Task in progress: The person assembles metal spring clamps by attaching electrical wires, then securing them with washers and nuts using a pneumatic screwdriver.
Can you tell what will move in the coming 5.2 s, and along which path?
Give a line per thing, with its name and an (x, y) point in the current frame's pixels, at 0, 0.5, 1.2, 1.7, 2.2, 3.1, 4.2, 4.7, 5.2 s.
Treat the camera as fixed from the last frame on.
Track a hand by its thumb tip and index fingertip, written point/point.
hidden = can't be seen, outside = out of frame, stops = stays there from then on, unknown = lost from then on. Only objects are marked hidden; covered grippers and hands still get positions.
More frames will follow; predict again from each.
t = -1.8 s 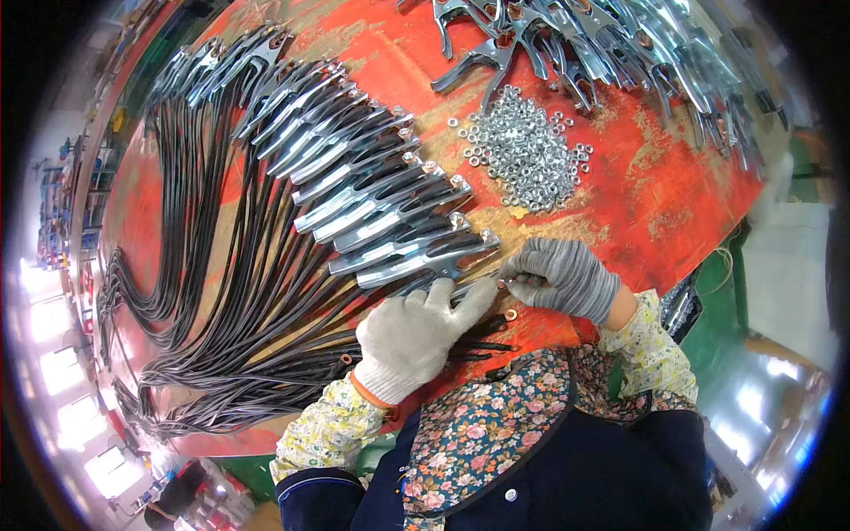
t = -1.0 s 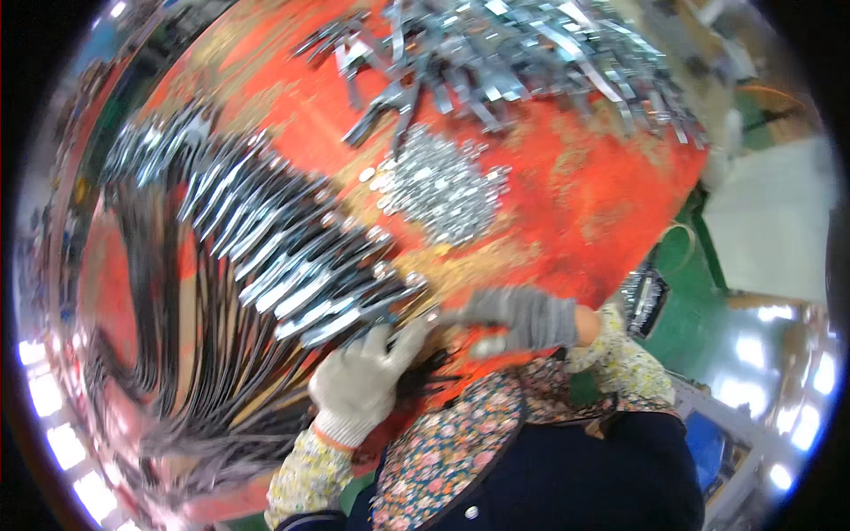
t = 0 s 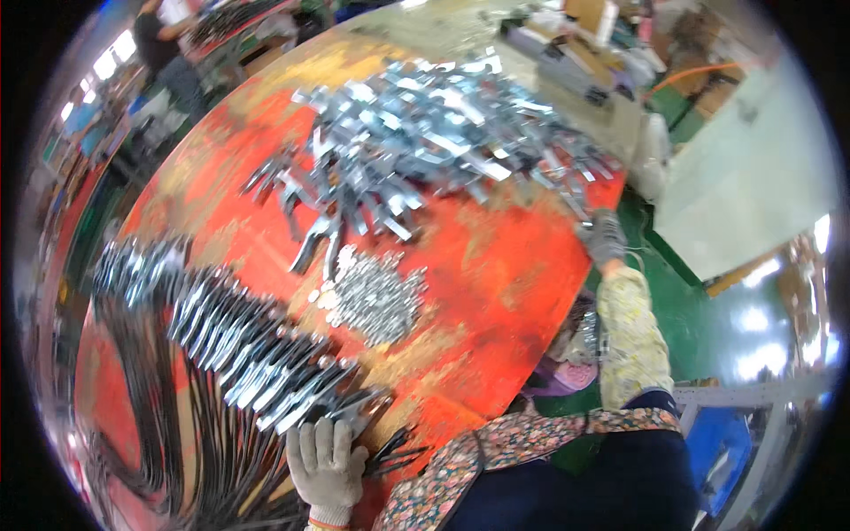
silver spring clamp: (571, 196) (563, 229) (546, 284) (516, 300) (514, 302) (514, 289) (521, 289) (496, 284) (507, 247)
bundle of black cables with clamps: (143, 352) (143, 352) (143, 352) (143, 352) (144, 372) (146, 355) (145, 339) (144, 358) (144, 358)
left hand: (363, 444)/(343, 420) (284, 496)/(280, 485) (377, 446)/(376, 440) (394, 452)/(389, 443) (182, 353)/(185, 331) (166, 323)/(163, 319) (189, 251)/(181, 237) (161, 358)/(143, 336) (352, 488)/(340, 477)
right hand: (579, 222)/(593, 215) (638, 258)/(630, 260) (572, 281)/(557, 281) (541, 289)/(522, 288) (537, 324)/(529, 300) (528, 319)/(537, 292) (546, 294)/(526, 295) (496, 308)/(499, 287) (528, 270)/(513, 259)

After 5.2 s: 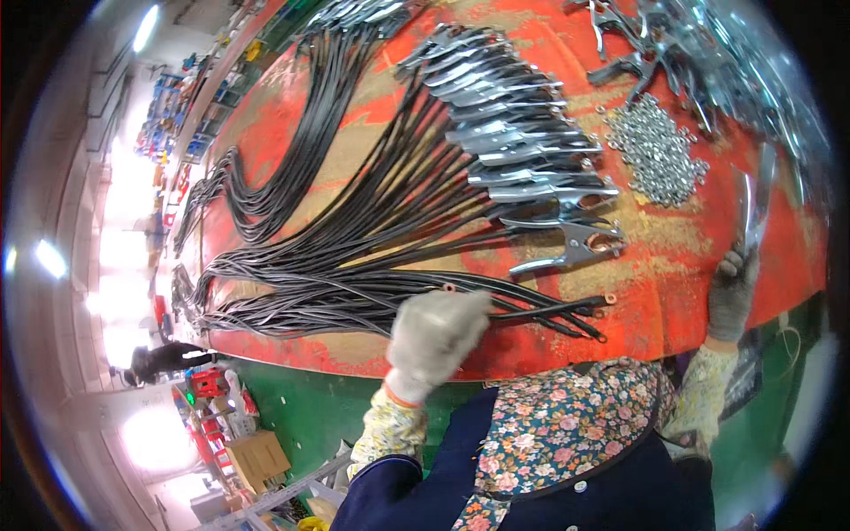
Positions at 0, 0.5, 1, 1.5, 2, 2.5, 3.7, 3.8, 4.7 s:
silver spring clamp: (575, 243) (575, 243) (575, 243) (574, 243) (553, 199) (559, 208) stops
silver spring clamp: (752, 219) (751, 220) (752, 228) (748, 234) (751, 228) (754, 244) (616, 322) (612, 318) (551, 299)
black cable with ring terminal: hidden hidden hidden hidden hidden hidden (448, 279) (448, 279) (420, 286)
left hand: (483, 320)/(484, 300) (520, 333)/(529, 304) (539, 304)/(531, 297) (577, 269)/(564, 227) (564, 220)/(588, 180) (396, 274)/(407, 259) (525, 299)/(543, 284) (522, 302)/(541, 287) (508, 299)/(518, 282)
right hand: (754, 255)/(749, 234) (756, 255)/(750, 236) (754, 260)/(749, 244) (751, 262)/(745, 251) (755, 263)/(750, 246) (756, 263)/(746, 244) (647, 336)/(656, 298) (646, 327)/(652, 292) (600, 313)/(597, 270)

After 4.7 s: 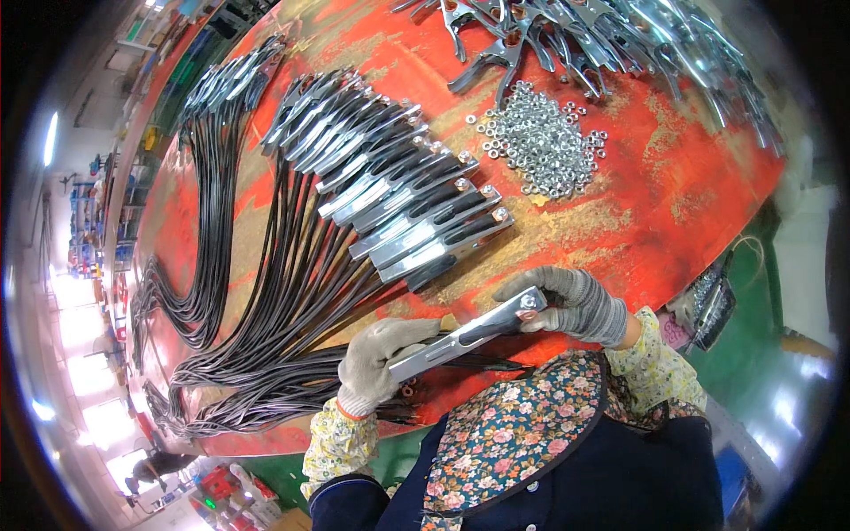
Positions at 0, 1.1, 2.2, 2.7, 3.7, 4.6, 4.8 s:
silver spring clamp: (471, 332) (482, 284) (478, 288) (475, 288) (458, 261) stops
silver spring clamp: hidden hidden hidden hidden (750, 181) (546, 332) (510, 339)
black cable with ring terminal: (348, 361) (368, 337) (365, 337) (362, 331) (358, 320) stops
black cable with ring terminal: hidden hidden hidden hidden (395, 337) (362, 346) (361, 354)
small steel nut: hidden (583, 204) (530, 270) (511, 227) stops
left hand: (429, 349)/(435, 328) (471, 301)/(511, 267) (474, 310)/(511, 271) (471, 306)/(504, 274) (470, 343)/(471, 321) (440, 340)/(462, 314) (447, 344)/(461, 322)
right hand: (521, 333)/(506, 293) (580, 217)/(581, 203) (534, 289)/(531, 262) (604, 330)/(575, 301) (741, 205)/(752, 188) (581, 325)/(581, 302) (545, 332)/(535, 304)

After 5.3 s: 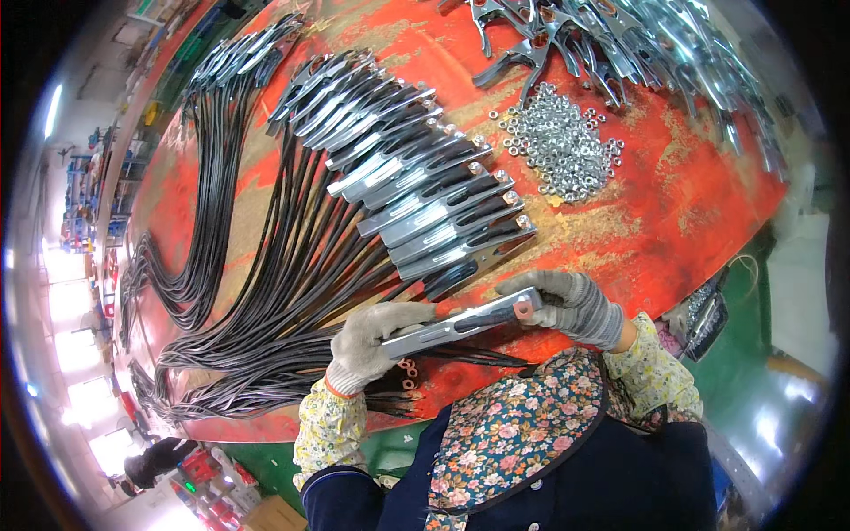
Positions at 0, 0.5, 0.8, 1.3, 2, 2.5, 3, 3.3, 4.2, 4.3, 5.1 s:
silver spring clamp: (465, 323) (466, 327) (473, 302) (476, 299) (476, 297) (475, 298) (474, 297) (472, 298) (466, 274) (463, 272) (451, 266)
silver spring clamp: hidden hidden hidden hidden hidden hidden hidden hidden hidden (707, 73) (723, 243)
black cable with ring terminal: (339, 342) (338, 346) (338, 340) (360, 337) (364, 339) (363, 337) (360, 338) (358, 340) hidden hidden hidden
small steel nut: hidden hidden hidden (563, 198) (526, 283) (521, 283) (522, 282) (523, 283) (509, 259) (504, 255) (507, 236)
left hand: (425, 332)/(429, 311) (431, 345)/(436, 317) (444, 345)/(448, 280) (469, 310)/(512, 281) (472, 316)/(509, 286) (472, 316)/(508, 288) (472, 316)/(507, 289) (471, 317)/(506, 290) (468, 291)/(478, 254) (465, 287)/(474, 250) (458, 349)/(461, 334)
right hand: (522, 324)/(505, 285) (527, 302)/(508, 289) (531, 275)/(512, 269) (580, 208)/(576, 189) (532, 290)/(532, 271) (532, 295)/(529, 276) (529, 300)/(530, 275) (525, 296)/(535, 267) (695, 80)/(710, 57) (689, 63)/(701, 40) (759, 238)/(761, 221)

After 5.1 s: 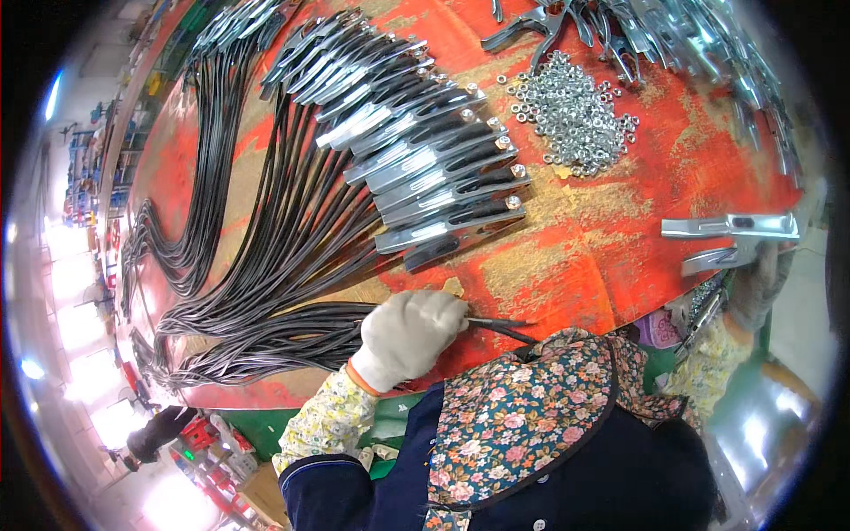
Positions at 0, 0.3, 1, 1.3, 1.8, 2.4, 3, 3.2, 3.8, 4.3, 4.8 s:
silver spring clamp: (737, 235) (768, 220) (703, 212) (675, 260) (541, 310) (522, 276) (505, 248) (497, 254) (467, 271) (494, 256) (497, 254)
black cable with ring terminal: (365, 312) (347, 310) (350, 304) (351, 297) (353, 307) hidden hidden hidden hidden (362, 296) (365, 297)
left hand: (453, 324)/(458, 308) (455, 299)/(460, 272) (465, 314)/(466, 307) (449, 288)/(457, 258) (452, 303)/(459, 282) (428, 303)/(438, 272) (412, 303)/(426, 255) (412, 303)/(427, 258) (427, 295)/(436, 268) (472, 274)/(520, 242) (478, 274)/(523, 240)
right hand: (774, 235)/(777, 218) (754, 267)/(752, 244) (707, 241)/(706, 218) (691, 277)/(692, 225) (588, 298)/(580, 279) (498, 305)/(490, 277) (514, 253)/(495, 239) (524, 240)/(496, 230) (526, 251)/(505, 231) (567, 222)/(557, 203) (604, 192)/(608, 178)

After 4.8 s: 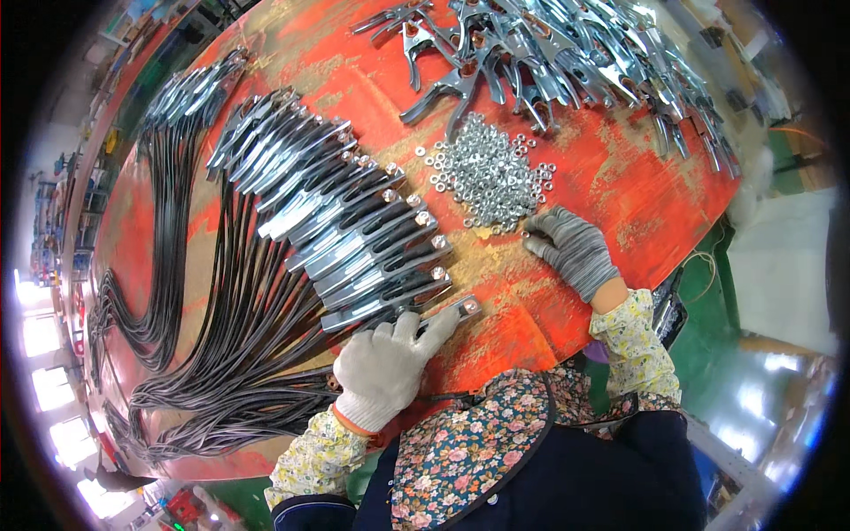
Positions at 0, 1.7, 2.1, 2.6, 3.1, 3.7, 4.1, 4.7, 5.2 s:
silver spring clamp: (428, 327) (423, 321) (399, 316) (409, 318) stops
silver spring clamp: hidden hidden (616, 94) (643, 135) (634, 288) (475, 373) (420, 393) (411, 370) (430, 350)
black cable with ring terminal: hidden hidden hidden (322, 395) (299, 382) (307, 393) (305, 402) (300, 397) (307, 392)
small steel nut: (526, 232) (470, 299) (456, 294) (465, 289) stops
left hand: (417, 342)/(454, 306) (415, 336)/(449, 301) (418, 334)/(425, 296) (412, 408)/(414, 382) (387, 382)/(391, 360) (379, 388)/(400, 361) (397, 398)/(407, 382) (372, 395)/(383, 364) (421, 395)/(429, 344)
right hand: (530, 242)/(534, 227) (515, 348)/(496, 327) (608, 121)/(625, 96) (657, 159)/(669, 149) (649, 304)/(630, 278) (518, 352)/(500, 344) (447, 388)/(435, 361) (460, 346)/(444, 338) (473, 330)/(451, 327)

